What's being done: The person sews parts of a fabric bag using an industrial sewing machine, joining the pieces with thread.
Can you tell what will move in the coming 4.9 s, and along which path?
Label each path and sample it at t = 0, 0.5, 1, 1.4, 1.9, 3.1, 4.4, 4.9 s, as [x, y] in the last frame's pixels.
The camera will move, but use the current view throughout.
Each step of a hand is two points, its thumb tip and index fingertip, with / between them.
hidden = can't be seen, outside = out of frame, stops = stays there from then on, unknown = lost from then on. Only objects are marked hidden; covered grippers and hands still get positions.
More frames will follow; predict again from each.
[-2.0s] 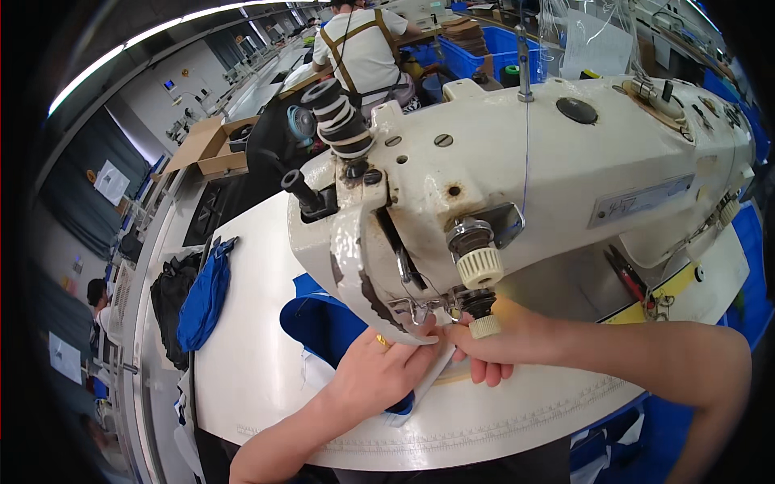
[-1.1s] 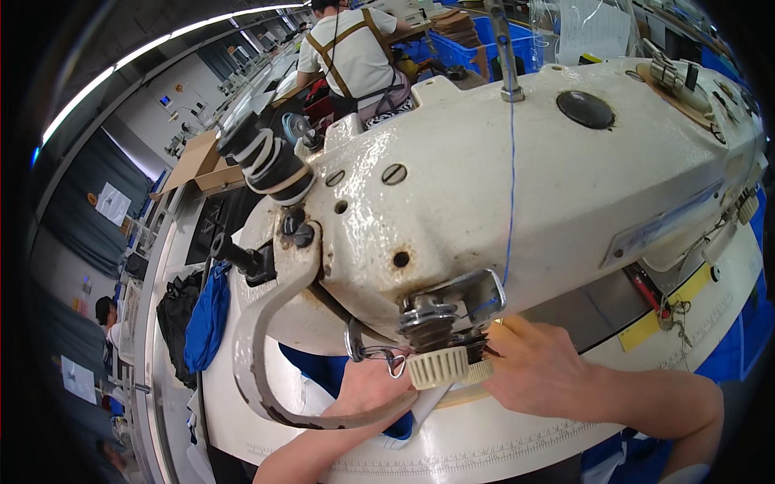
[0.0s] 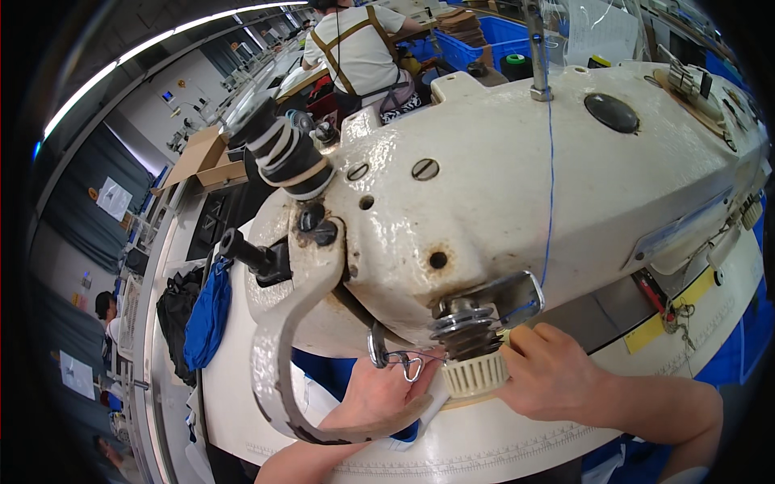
white and blue fabric bag lining: [325, 380] [326, 381] [320, 380] [318, 383] [321, 375] [342, 333] [346, 325] [343, 326]
left hand: [427, 364]/[438, 349] [422, 378]/[439, 353] [401, 379]/[438, 362] [408, 379]/[445, 360] [423, 378]/[436, 366] [431, 371]/[443, 349] [438, 381]/[450, 356] [434, 399]/[438, 363]
right hand: [503, 376]/[484, 355] [495, 378]/[474, 354] [497, 380]/[482, 361] [496, 379]/[483, 360] [494, 378]/[480, 360] [508, 361]/[479, 347] [491, 343]/[468, 325] [497, 351]/[469, 339]

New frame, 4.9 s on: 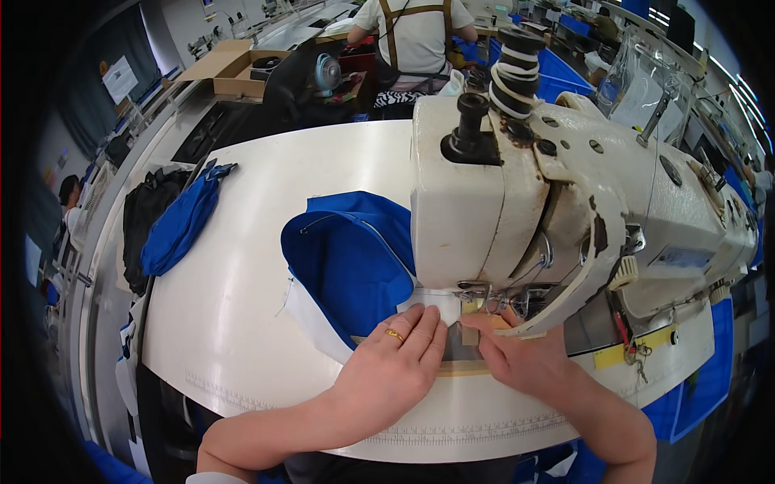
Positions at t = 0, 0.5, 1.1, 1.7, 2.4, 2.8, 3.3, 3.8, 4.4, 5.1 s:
white and blue fabric bag lining: [346, 269] [348, 270] [335, 274] [347, 253] [356, 252] [356, 254] [341, 307] [318, 425] [336, 460] [345, 466]
left hand: [419, 366]/[434, 330] [420, 365]/[446, 339] [419, 357]/[446, 333] [429, 350]/[445, 319] [434, 345]/[446, 315] [433, 342]/[448, 312] [326, 356]/[322, 347] [311, 364]/[313, 328] [320, 411]/[343, 372] [364, 430]/[369, 400]
right hand: [486, 335]/[467, 315] [481, 337]/[464, 325] [491, 346]/[497, 343] [477, 335]/[484, 332] [497, 339]/[474, 317] [494, 336]/[469, 317] [463, 376]/[458, 331] [355, 438]/[384, 334] [376, 416]/[377, 393] [381, 402]/[379, 384]

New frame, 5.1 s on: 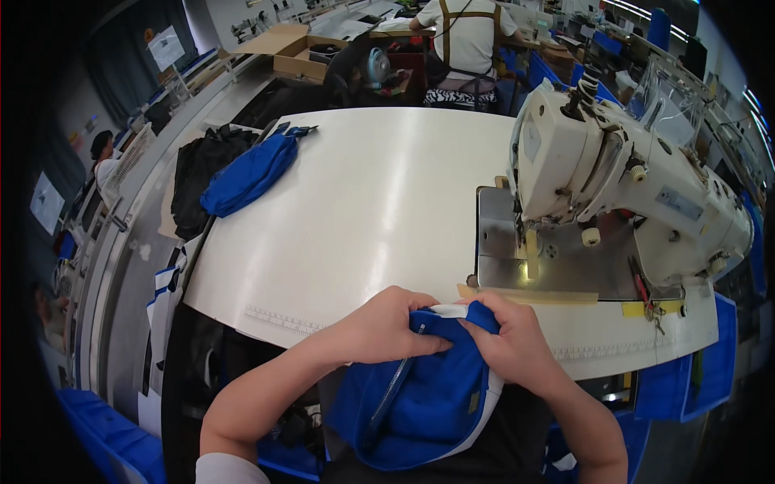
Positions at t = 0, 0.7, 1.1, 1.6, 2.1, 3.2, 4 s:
white and blue fabric bag lining: [418, 393] [432, 381] [448, 388] [440, 399] [447, 387] [386, 382] [398, 271]
left hand: [445, 350]/[447, 326] [425, 345]/[457, 329] [376, 377]/[444, 371] [412, 389]/[414, 332] [431, 340]/[432, 334] [163, 197]/[271, 157] [436, 348]/[457, 310]
right hand: [463, 322]/[461, 307] [499, 292]/[458, 303] [493, 328]/[485, 329] [477, 347]/[482, 333] [462, 326]/[467, 331] [475, 372]/[468, 345] [486, 310]/[469, 290]

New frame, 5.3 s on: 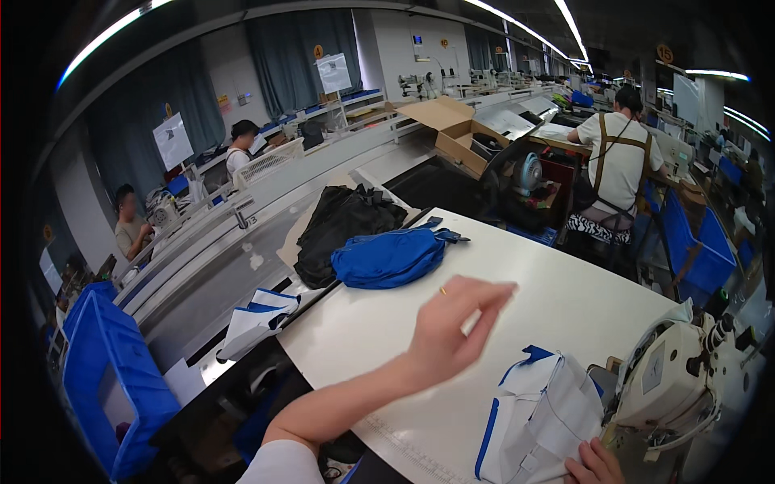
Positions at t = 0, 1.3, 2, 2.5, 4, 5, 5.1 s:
blue zippered fabric pouch with logo label: [390, 257] outside [463, 482] [451, 476] outside outside outside
blue zippered fabric pouch: hidden [327, 266] [389, 237] [381, 230] [391, 260] stops
left hand: [493, 311]/[502, 293] outside [392, 228]/[394, 250] [381, 232]/[388, 237] [430, 478]/[452, 463] [437, 474]/[467, 465] [440, 478]/[471, 468]
right hand: [574, 476]/[574, 462] outside outside outside outside/[507, 481] outside outside

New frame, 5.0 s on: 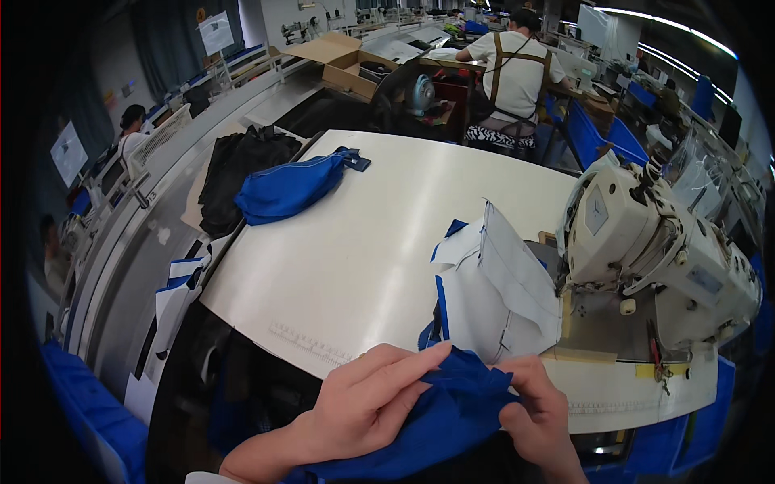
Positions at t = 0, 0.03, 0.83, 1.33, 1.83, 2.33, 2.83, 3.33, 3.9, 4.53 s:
white and blue fabric bag lining: [494, 288] [494, 288] [494, 288] [494, 288] [496, 300] [494, 357] [480, 373] [493, 365] [491, 366] [495, 350]
blue zippered fabric pouch with logo label: [438, 417] [438, 419] [440, 452] [437, 460] [289, 301] [452, 259] [424, 262] [434, 262] [461, 265] [469, 252]
left hand: [408, 381]/[437, 356] [414, 385]/[442, 358] [429, 436]/[419, 420] [442, 452]/[437, 442] [274, 253]/[265, 208] [519, 315]/[542, 303] [511, 340]/[514, 332] [522, 337]/[527, 330] [533, 329]/[549, 317] [533, 318]/[550, 308]
right hand: [505, 390]/[501, 372] [500, 393]/[495, 374] [472, 428]/[479, 420] [463, 447]/[464, 438] [485, 372]/[500, 315] [520, 389]/[516, 358] [554, 376]/[547, 352] [558, 374]/[550, 349] [549, 359]/[552, 344] [549, 346]/[553, 335]

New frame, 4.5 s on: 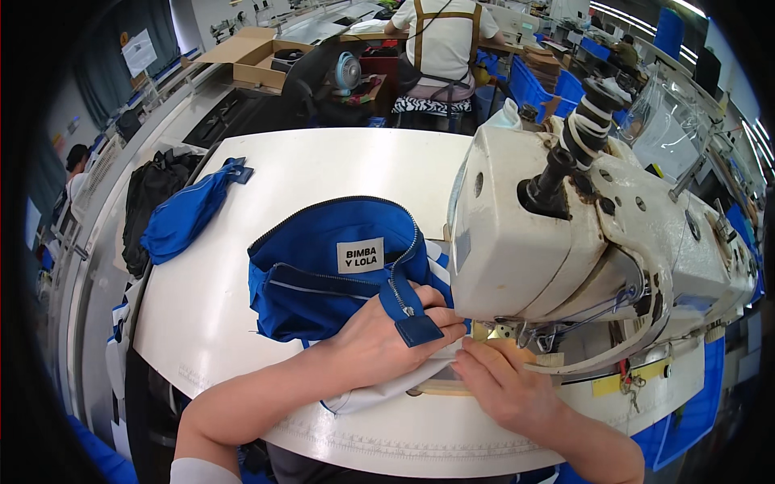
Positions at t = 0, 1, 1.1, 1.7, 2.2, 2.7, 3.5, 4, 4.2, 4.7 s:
white and blue fabric bag lining: [394, 382] [391, 379] [392, 377] [390, 364] [393, 365] [272, 376] [317, 444] [264, 472] [251, 479] [271, 451]
blue zippered fabric pouch with logo label: [339, 272] [333, 262] [333, 260] [338, 249] [357, 250] [345, 337] [331, 468] outside outside outside
left hand: [435, 345]/[457, 330] [435, 340]/[458, 322] [435, 338]/[457, 319] [438, 318]/[449, 306] [445, 320]/[449, 310] [368, 478]/[355, 464] [303, 414]/[325, 391] [269, 452]/[275, 397] [273, 457]/[254, 420] outside
right hand: [466, 373]/[468, 361] [489, 361]/[478, 336] [487, 361]/[477, 335] [487, 364]/[472, 341] [488, 360]/[470, 346] [402, 417]/[406, 361] outside/[380, 479] [347, 481]/[353, 435] outside/[329, 463] outside/[350, 483]

